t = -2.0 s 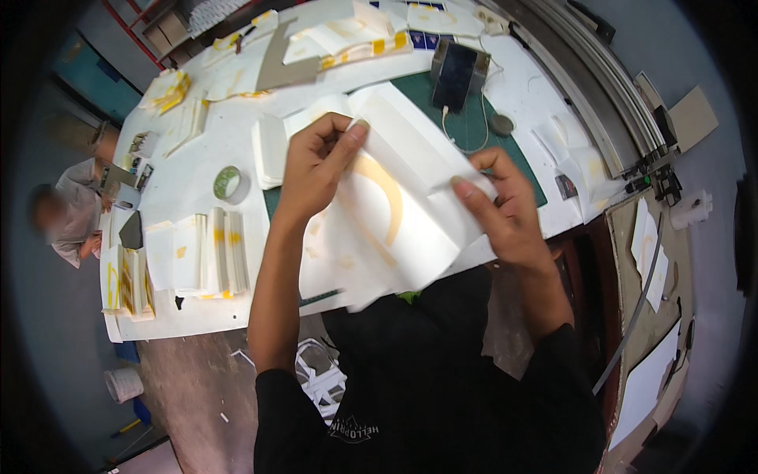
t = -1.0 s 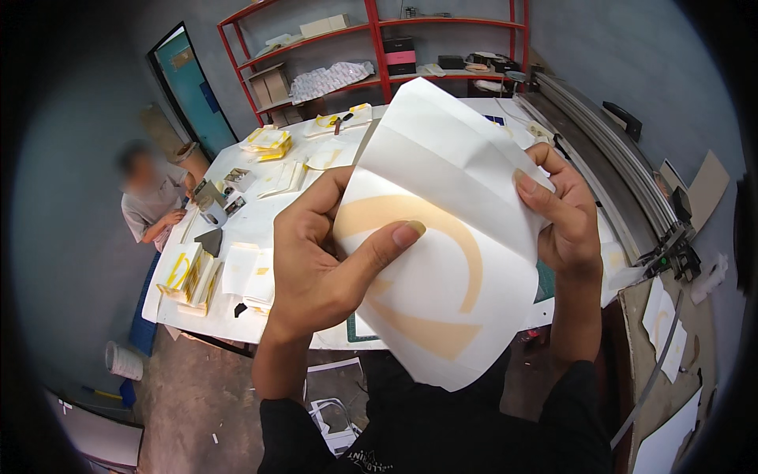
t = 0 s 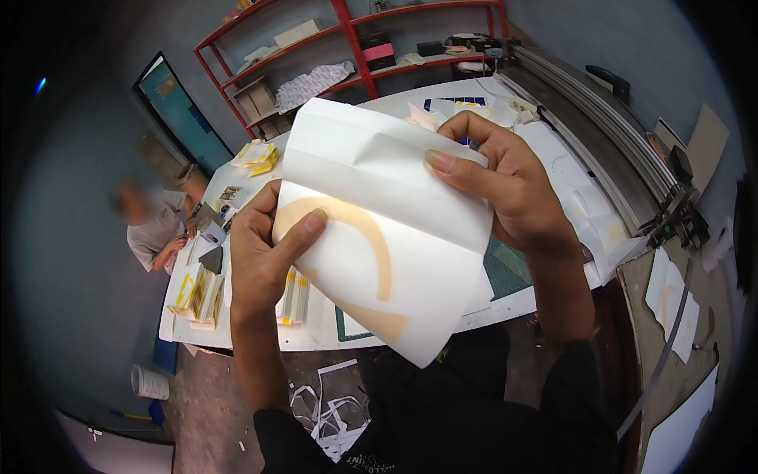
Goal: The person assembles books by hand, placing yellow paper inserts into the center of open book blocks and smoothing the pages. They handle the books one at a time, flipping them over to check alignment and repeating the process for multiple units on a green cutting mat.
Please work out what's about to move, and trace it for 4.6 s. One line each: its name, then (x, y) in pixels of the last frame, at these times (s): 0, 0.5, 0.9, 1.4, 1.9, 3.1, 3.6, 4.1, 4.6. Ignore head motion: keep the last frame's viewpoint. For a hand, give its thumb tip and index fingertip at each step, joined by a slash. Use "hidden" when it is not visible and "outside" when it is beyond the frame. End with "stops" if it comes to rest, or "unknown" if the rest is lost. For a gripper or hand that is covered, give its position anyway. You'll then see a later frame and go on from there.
white paper sheet with yellow logo print: (381, 231) (389, 230) (400, 215) (406, 267) (415, 292) (428, 294) stops
left hand: (320, 215)/(313, 182) (335, 211)/(336, 182) (346, 175)/(353, 173) (339, 264)/(341, 259) (355, 315)/(334, 307) (431, 296)/(423, 279) stops
right hand: (433, 161)/(429, 152) (436, 174)/(429, 162) (521, 251)/(465, 238) (463, 289)/(463, 284) (470, 280)/(474, 278) (472, 282)/(476, 278) (472, 281)/(476, 278) (478, 272)/(485, 261) (482, 277)/(489, 259)

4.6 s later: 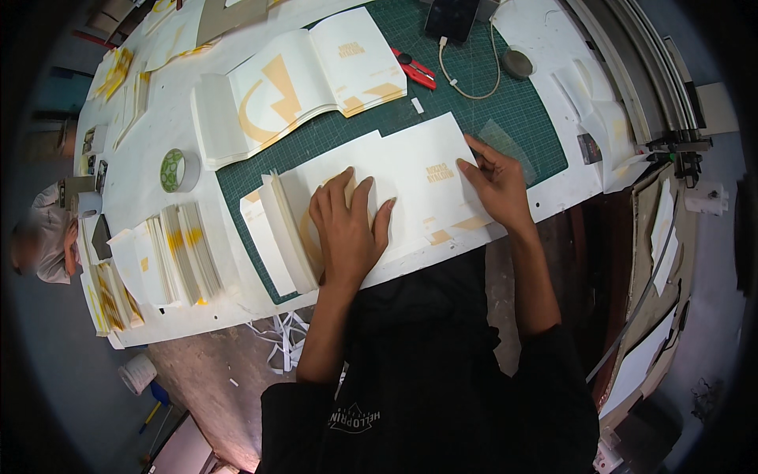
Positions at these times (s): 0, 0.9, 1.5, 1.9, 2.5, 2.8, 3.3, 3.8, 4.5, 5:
white paper sheet with yellow logo print: (381, 197) (357, 212) (354, 213) (356, 213) (350, 215) stops
left hand: (384, 204)/(368, 181) (334, 205)/(319, 171) (348, 208)/(349, 192) (356, 212)/(349, 193) (360, 236)/(340, 200) (359, 239)/(339, 202) (359, 238)/(339, 203) (364, 239)/(342, 202) (367, 253)/(345, 198) (365, 254)/(346, 198)
right hand: (459, 166)/(465, 136) (412, 253)/(400, 225) (401, 259)/(389, 244) (416, 229)/(413, 215) (407, 234)/(407, 211) (412, 238)/(409, 213) (413, 236)/(409, 211) (420, 233)/(417, 207) (424, 229)/(422, 205) (425, 229)/(421, 206)

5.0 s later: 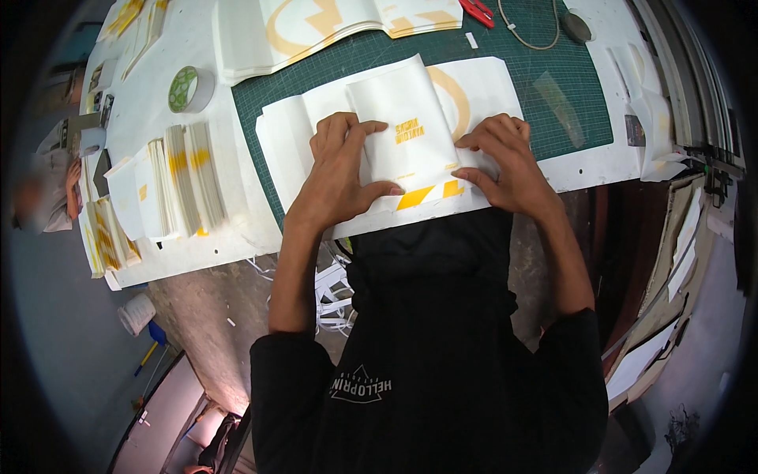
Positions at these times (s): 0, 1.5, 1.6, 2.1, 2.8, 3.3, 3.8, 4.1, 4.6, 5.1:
clear plastic creasing strip: (559, 109) (559, 109) (559, 109) (559, 109) (559, 109) (559, 109) (489, 130) (456, 129) (432, 41) (454, 180)
left hand: (393, 190)/(381, 125) (394, 196)/(377, 131) (394, 196)/(377, 131) (391, 197)/(385, 123) (429, 184)/(423, 101) (428, 185)/(422, 100) (430, 181)/(425, 99) (431, 185)/(412, 96) (430, 181)/(408, 92) (427, 191)/(398, 88)
right hand: (462, 172)/(463, 146) (443, 127)/(428, 83) (443, 127)/(428, 83) (442, 124)/(430, 78) (442, 124)/(428, 75) (504, 146)/(526, 106) (500, 146)/(505, 124) (461, 146)/(465, 120) (444, 54)/(444, 43) (481, 183)/(465, 172)

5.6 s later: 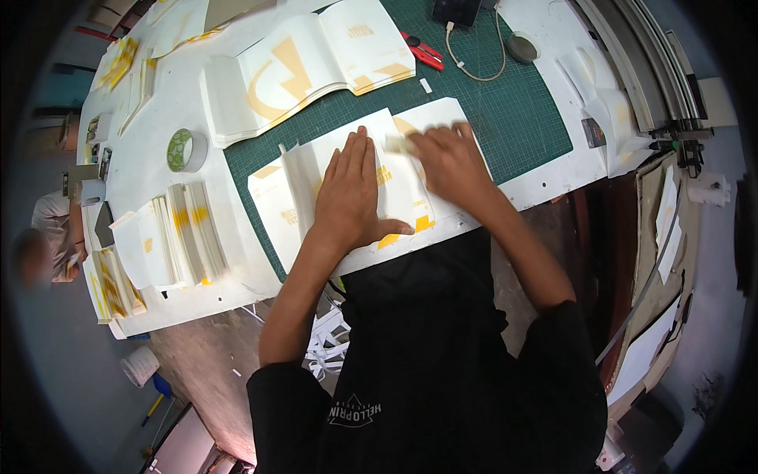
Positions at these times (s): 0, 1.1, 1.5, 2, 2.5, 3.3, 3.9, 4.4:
white paper sheet with yellow logo print: (360, 192) (345, 192) (371, 184) (376, 181) (377, 182) (356, 173) (363, 160) (313, 56)
clear plastic creasing strip: (404, 145) (502, 129) stops
left hand: (405, 232)/(367, 140) (340, 216)/(323, 190) (365, 214)/(331, 184) (366, 216)/(329, 183) (368, 215)/(329, 185) (342, 230)/(282, 215) (301, 214)/(296, 171) (274, 118)/(258, 77)
right hand: (421, 153)/(414, 142) (397, 245)/(385, 218) (462, 203)/(472, 205) (468, 206)/(476, 210) (461, 196)/(475, 196) (513, 188)/(484, 151) (483, 171)/(484, 142) (402, 61)/(409, 60)

